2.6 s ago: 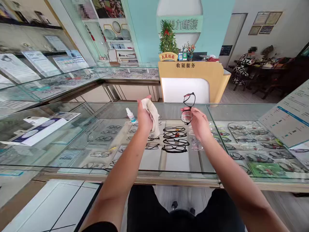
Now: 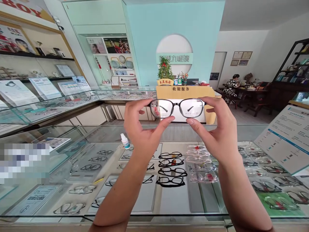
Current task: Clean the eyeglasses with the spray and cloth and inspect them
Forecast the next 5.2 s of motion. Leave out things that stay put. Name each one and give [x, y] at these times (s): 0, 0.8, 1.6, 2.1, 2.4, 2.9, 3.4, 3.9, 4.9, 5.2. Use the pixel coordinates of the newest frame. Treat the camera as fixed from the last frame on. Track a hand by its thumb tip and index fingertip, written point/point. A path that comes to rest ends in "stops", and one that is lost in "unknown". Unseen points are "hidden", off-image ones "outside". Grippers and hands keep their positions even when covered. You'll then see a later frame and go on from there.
black-framed eyeglasses: [177, 108] [180, 108] [180, 105] [179, 104] [177, 105] [177, 105] [179, 107] [172, 104] stops
left hand: [172, 118]/[153, 101] [173, 116]/[161, 98] [170, 114]/[155, 97] [171, 114]/[153, 96] [171, 116]/[151, 99] [170, 116]/[152, 100] [172, 117]/[155, 98] [169, 114]/[149, 94] [169, 114]/[146, 99] [170, 114]/[146, 99]
right hand: [188, 120]/[194, 101] [191, 117]/[197, 97] [192, 116]/[199, 96] [193, 115]/[200, 96] [189, 115]/[193, 101] [189, 116]/[193, 105] [189, 116]/[196, 101] [192, 117]/[193, 100] [193, 113]/[191, 104] [193, 113]/[192, 103]

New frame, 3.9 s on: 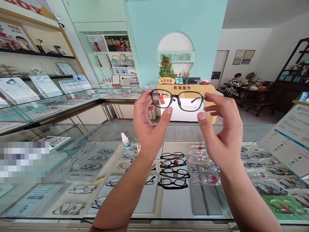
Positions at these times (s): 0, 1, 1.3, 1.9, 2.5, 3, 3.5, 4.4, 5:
black-framed eyeglasses: [177, 100] [176, 102] [177, 102] [178, 102] [182, 104] [184, 106] [184, 106] [191, 112] [189, 113]
left hand: [173, 111]/[151, 90] [173, 111]/[147, 94] [175, 111]/[148, 95] [174, 114]/[150, 93] [178, 115]/[156, 94] [178, 115]/[163, 96] [179, 114]/[161, 96] [188, 119]/[176, 101] [189, 121]/[176, 102]
right hand: [199, 115]/[201, 95] [199, 110]/[197, 100] [200, 110]/[198, 99] [208, 107]/[203, 97] [211, 103]/[206, 101] [213, 104]/[206, 108] [211, 102]/[204, 102] [197, 111]/[195, 114] [196, 112]/[194, 117]

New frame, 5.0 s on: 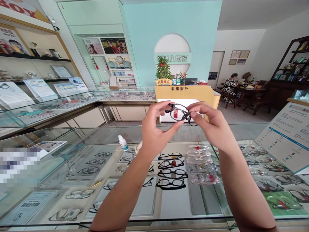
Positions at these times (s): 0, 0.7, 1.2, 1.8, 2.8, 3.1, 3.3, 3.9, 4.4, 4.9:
black-framed eyeglasses: [183, 114] [184, 118] [182, 109] [176, 116] [174, 150] stops
thin metal-framed eyeglasses with tag: [147, 182] [147, 182] [147, 182] [147, 182] [147, 182] [147, 182] [147, 182] [147, 182] [145, 180] [176, 135]
left hand: [184, 122]/[171, 103] [183, 127]/[170, 105] [182, 114]/[177, 121] [172, 119]/[171, 120] [175, 150]/[173, 147] unknown
right hand: [190, 113]/[189, 117] [188, 116]/[188, 121] [185, 112]/[181, 113] [186, 116]/[182, 115] [188, 120]/[180, 121] [190, 124]/[181, 128] [191, 128]/[182, 133] [177, 160]/[169, 164] [198, 164]/[193, 167] [185, 144]/[184, 144]

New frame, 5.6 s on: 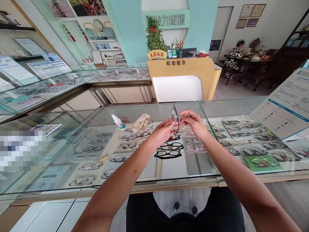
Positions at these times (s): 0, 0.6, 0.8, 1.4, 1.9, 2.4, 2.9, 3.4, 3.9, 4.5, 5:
thin metal-framed eyeglasses with tag: [176, 119] [174, 118] [174, 117] [175, 117] [174, 117] [175, 116] [174, 117] [173, 117] [170, 116] [172, 118] [176, 118]
left hand: [175, 122]/[173, 125] [173, 120]/[172, 123] [173, 119]/[172, 122] [174, 120]/[173, 123] [176, 120]/[175, 122] [175, 119]/[175, 118] [175, 120]/[175, 118] [173, 120]/[174, 120] [169, 117]/[170, 119] [172, 119]/[170, 120] [175, 121]/[173, 122]
right hand: [181, 118]/[180, 115] [178, 120]/[179, 120] [176, 122]/[177, 122] [174, 126]/[177, 126] [174, 124]/[177, 125] [174, 123]/[177, 123] [175, 123]/[177, 124] [173, 124]/[177, 125] [180, 119]/[181, 120] [199, 108]/[198, 107] [182, 120]/[177, 121]

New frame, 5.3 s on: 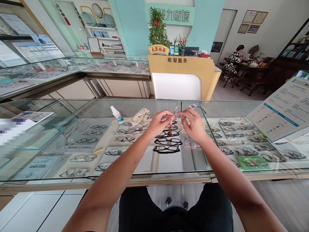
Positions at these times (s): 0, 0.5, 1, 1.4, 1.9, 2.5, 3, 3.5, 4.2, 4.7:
thin metal-framed eyeglasses with tag: [177, 114] [168, 109] [160, 105] [175, 114] [178, 115] [183, 116] [185, 114] [185, 115] [182, 116] [175, 119]
small white spray bottle: [117, 114] [117, 114] [117, 114] [117, 114] [117, 114] [117, 114] [117, 114] [128, 114] [153, 115] [164, 120]
left hand: [176, 117]/[173, 118] [170, 110]/[167, 112] [163, 106]/[160, 108] [175, 116]/[172, 117] [175, 117]/[176, 119] [109, 96]/[107, 95] [104, 106]/[104, 104] unknown
right hand: [183, 117]/[175, 115] [186, 116]/[181, 114] [183, 120]/[183, 122] [174, 123]/[172, 117] [175, 120]/[174, 124] [180, 118]/[175, 120] [181, 118]/[176, 120] [181, 118]/[176, 120] [178, 118]/[174, 124] [173, 122]/[169, 131]

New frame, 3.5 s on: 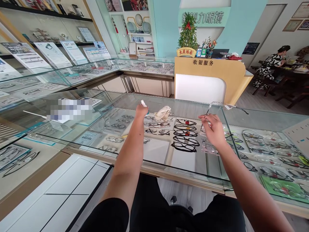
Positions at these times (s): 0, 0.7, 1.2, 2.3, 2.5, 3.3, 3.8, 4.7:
thin metal-framed eyeglasses with tag: [207, 116] [204, 116] [198, 118] [208, 115] [208, 115] stops
small white spray bottle: [156, 108] [180, 110] [188, 117] [168, 103] [150, 98] [146, 106] stops
right hand: [202, 118]/[197, 120] [200, 118]/[195, 123] [195, 121]/[189, 128] [206, 113]/[198, 118] [206, 114]/[199, 118] [207, 115]/[200, 120] [206, 115]/[198, 120] [204, 116]/[197, 122]

